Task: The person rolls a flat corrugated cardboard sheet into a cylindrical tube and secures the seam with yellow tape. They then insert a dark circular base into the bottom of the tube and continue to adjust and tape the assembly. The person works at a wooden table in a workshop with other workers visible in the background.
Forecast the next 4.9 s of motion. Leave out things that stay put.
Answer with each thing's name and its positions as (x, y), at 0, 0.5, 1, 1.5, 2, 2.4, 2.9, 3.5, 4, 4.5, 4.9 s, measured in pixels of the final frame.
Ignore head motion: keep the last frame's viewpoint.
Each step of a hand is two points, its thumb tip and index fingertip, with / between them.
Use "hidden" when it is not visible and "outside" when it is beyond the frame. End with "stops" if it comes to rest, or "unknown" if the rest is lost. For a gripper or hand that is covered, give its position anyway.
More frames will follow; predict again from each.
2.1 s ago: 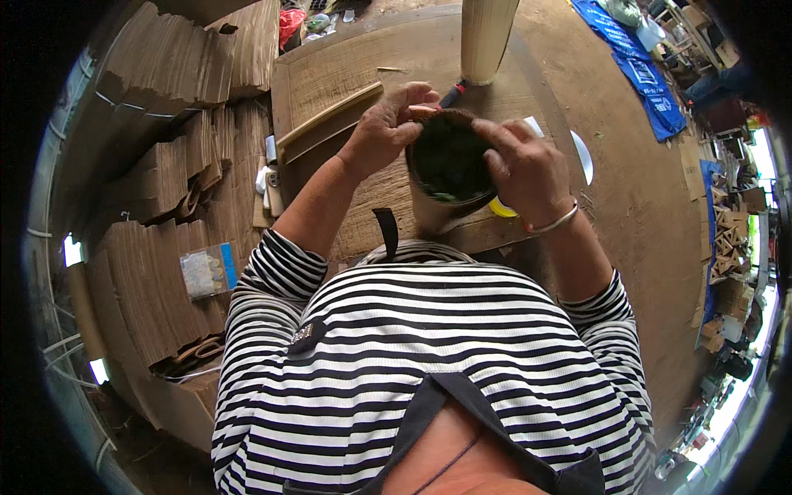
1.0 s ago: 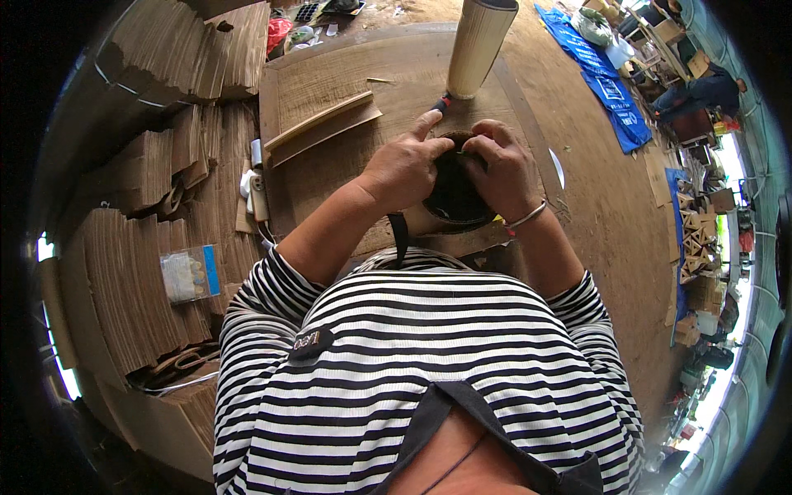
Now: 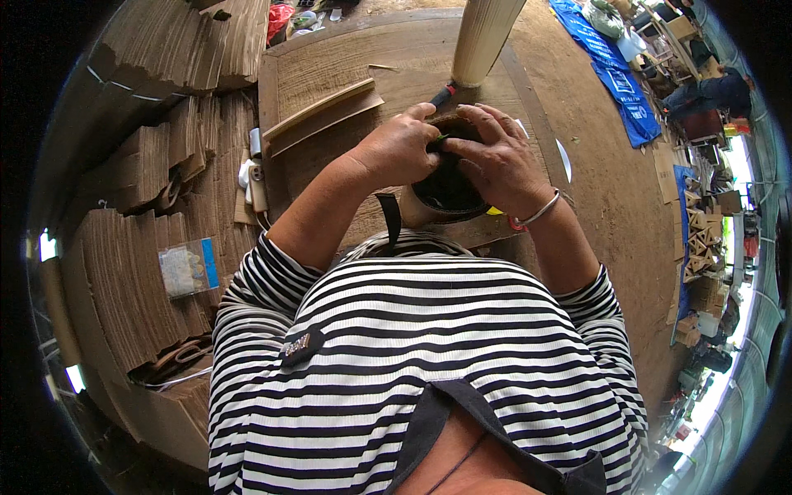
cardboard tube wrapped around a plant: (445, 179) (444, 180) (451, 184) (452, 181) (456, 173) (455, 177) (418, 175) (389, 202) (392, 197) (377, 203) (382, 183)
left hand: (433, 156)/(435, 145) (432, 164)/(432, 148) (425, 164)/(431, 129) (426, 164)/(429, 127) (434, 163)/(438, 137) (440, 150)/(470, 146) (424, 119)/(451, 111) (370, 216)/(365, 161) (399, 195)/(412, 171) (380, 181)/(378, 166) (359, 134)/(360, 119)
right hand: (464, 160)/(448, 143) (467, 157)/(451, 138) (456, 149)/(443, 139) (453, 140)/(440, 128) (504, 159)/(504, 135) (513, 175)/(512, 148) (487, 175)/(489, 153) (425, 197)/(442, 159) (416, 191)/(434, 156) (405, 161)/(409, 159) (407, 138)/(408, 139)

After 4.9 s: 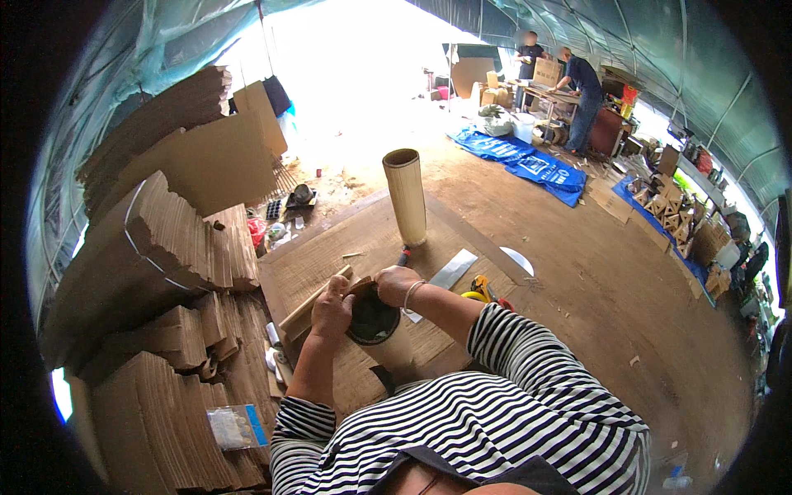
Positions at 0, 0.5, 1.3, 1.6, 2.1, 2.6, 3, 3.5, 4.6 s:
cardboard tube wrapped around a plant: (379, 325) (393, 335) (428, 345) (427, 341) (423, 335) (421, 334) (430, 338) (416, 337) (416, 360)
yellow tape dispenser: (476, 293) (476, 293) (476, 293) (476, 293) (476, 293) (476, 293) (476, 293) (472, 308) (432, 306)
left hand: (351, 295)/(349, 285) (361, 311)/(363, 298) (419, 342)/(414, 330) (420, 348)/(417, 333) (417, 349)/(415, 332) (421, 357)/(418, 334) (419, 362)/(423, 343) (438, 374)/(438, 351) (397, 310)/(408, 315)
right hand: (383, 290)/(384, 292) (391, 303)/(390, 300) (432, 342)/(422, 322) (450, 355)/(438, 346) (449, 353)/(438, 344) (439, 354)/(429, 347) (454, 354)/(447, 346) (474, 311)/(488, 309) (457, 316)/(432, 288)

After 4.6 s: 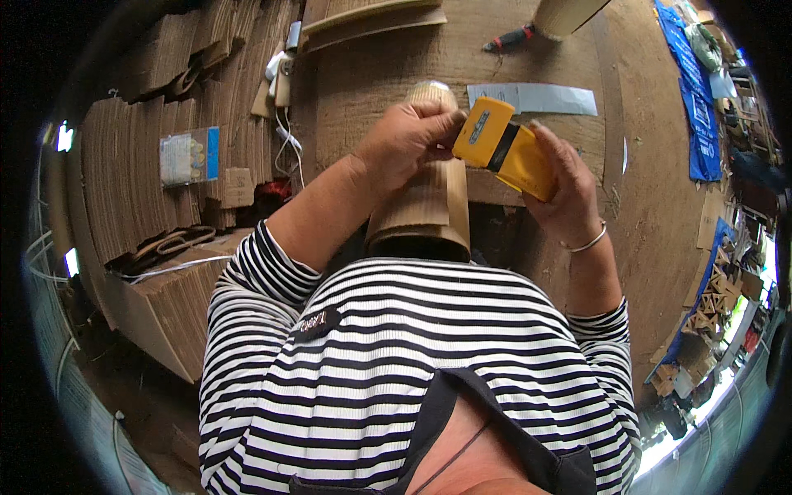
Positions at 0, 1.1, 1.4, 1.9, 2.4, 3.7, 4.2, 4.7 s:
cardboard tube wrapped around a plant: (423, 198) (414, 178) (439, 171) (428, 171) (383, 199) (352, 205) (297, 194) (283, 113)
yellow tape dispenser: (507, 148) (496, 202) (485, 208) (500, 235) (461, 217) (452, 196) (393, 111) (461, 142)
left hand: (455, 110)/(466, 126) (373, 263)/(385, 238) (426, 250)/(438, 243) (403, 232)/(408, 230) (347, 242)/(357, 212) (339, 272)/(318, 246) (272, 235)/(272, 229) (237, 105)/(236, 93)
right hand: (525, 182)/(531, 127) (501, 215)/(487, 157) (486, 209)/(459, 158) (505, 247)/(492, 199) (472, 220)/(446, 167) (451, 194)/(416, 182) (407, 108)/(408, 67) (465, 128)/(471, 118)

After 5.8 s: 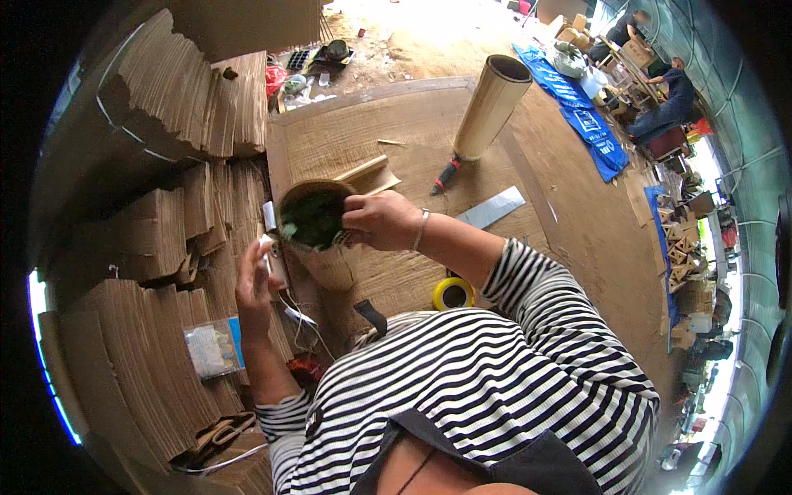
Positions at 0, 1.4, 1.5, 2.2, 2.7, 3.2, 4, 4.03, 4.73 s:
cardboard tube wrapped around a plant: (319, 231) (527, 117) (528, 118) (530, 122) (526, 122) (514, 123) (506, 138) (508, 139) (471, 290)
cardboard tube wrapped around a plant: (491, 106) (491, 106) (491, 106) (491, 106) (474, 80) (468, 71) (430, 111) (429, 114) (538, 176)
left hand: (259, 262)/(258, 242) (398, 265)/(391, 252) (421, 222)/(419, 209) (499, 81)/(503, 74) (501, 81)/(511, 74) (487, 75)/(500, 74) (473, 104)/(472, 100) (475, 104)/(474, 101) (574, 240)/(584, 225)
right hand: (349, 243)/(355, 229) (526, 126)/(528, 121) (526, 126)/(528, 119) (541, 167)/(550, 147) (512, 249)/(510, 236) (504, 252)/(501, 241) (469, 231)/(461, 232) (472, 224)/(460, 228) (485, 229)/(451, 225)

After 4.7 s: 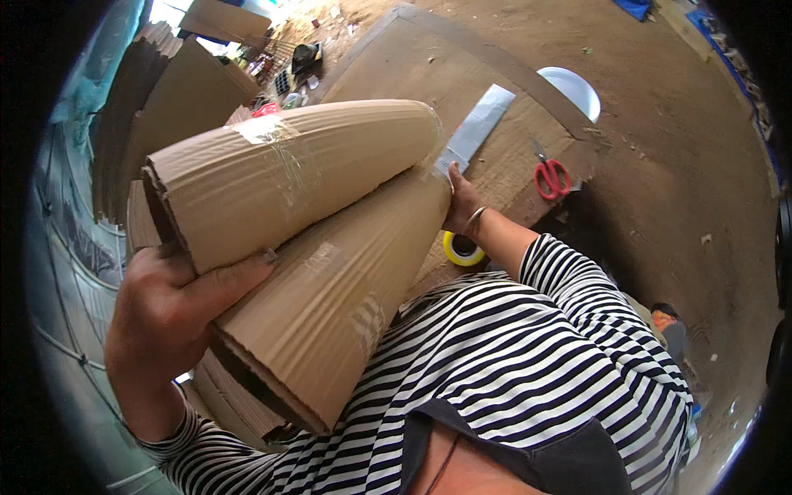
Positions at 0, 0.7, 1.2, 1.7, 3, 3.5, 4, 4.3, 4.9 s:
cardboard tube wrapped around a plant: (334, 291) (536, 315) (673, 195) hidden outside hidden hidden hidden hidden
cardboard tube wrapped around a plant: (291, 173) (715, 300) hidden hidden hidden hidden hidden hidden hidden
left hand: (238, 290)/(255, 258) (625, 342)/(653, 301) (754, 180)/(747, 175) unknown
right hand: (454, 162)/(414, 177) (599, 226)/(564, 225) (675, 208)/(657, 192) (710, 152)/(702, 151) (677, 33)/(679, 37) outside outside outside outside

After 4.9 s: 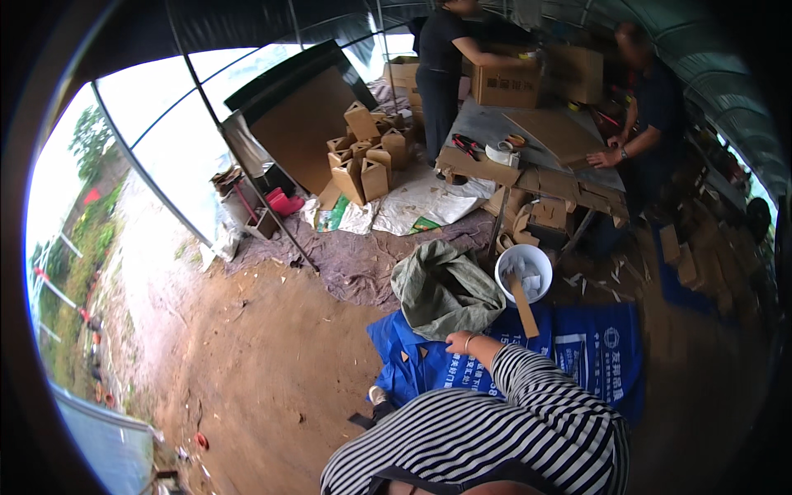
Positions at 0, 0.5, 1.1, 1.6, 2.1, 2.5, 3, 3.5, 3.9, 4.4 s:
cardboard tube wrapped around a plant: hidden (299, 364) (306, 223) (359, 133) (396, 84) (438, 71) (480, 86) (482, 78) (490, 95) (483, 79)
cardboard tube wrapped around a plant: hidden hidden hidden (354, 100) (412, 61) (437, 66) (465, 73) (470, 68) (484, 78) (494, 56)
left hand: (351, 434)/(353, 436) (289, 354)/(291, 359) (290, 195)/(289, 196) (353, 107)/(358, 109) (402, 62)/(410, 66) (439, 48)/(445, 50) (489, 64)/(491, 65) (491, 57)/(496, 58) (503, 71)/(507, 73) (493, 61)/(500, 58)
right hand: (445, 354)/(447, 345) (460, 358)/(466, 361) (434, 276)/(439, 281) (438, 275)/(438, 282) (468, 227)/(466, 232) (481, 221)/(480, 226) (483, 223)/(483, 228) (483, 229)/(483, 234) (482, 232)/(484, 237) (477, 240)/(480, 245)

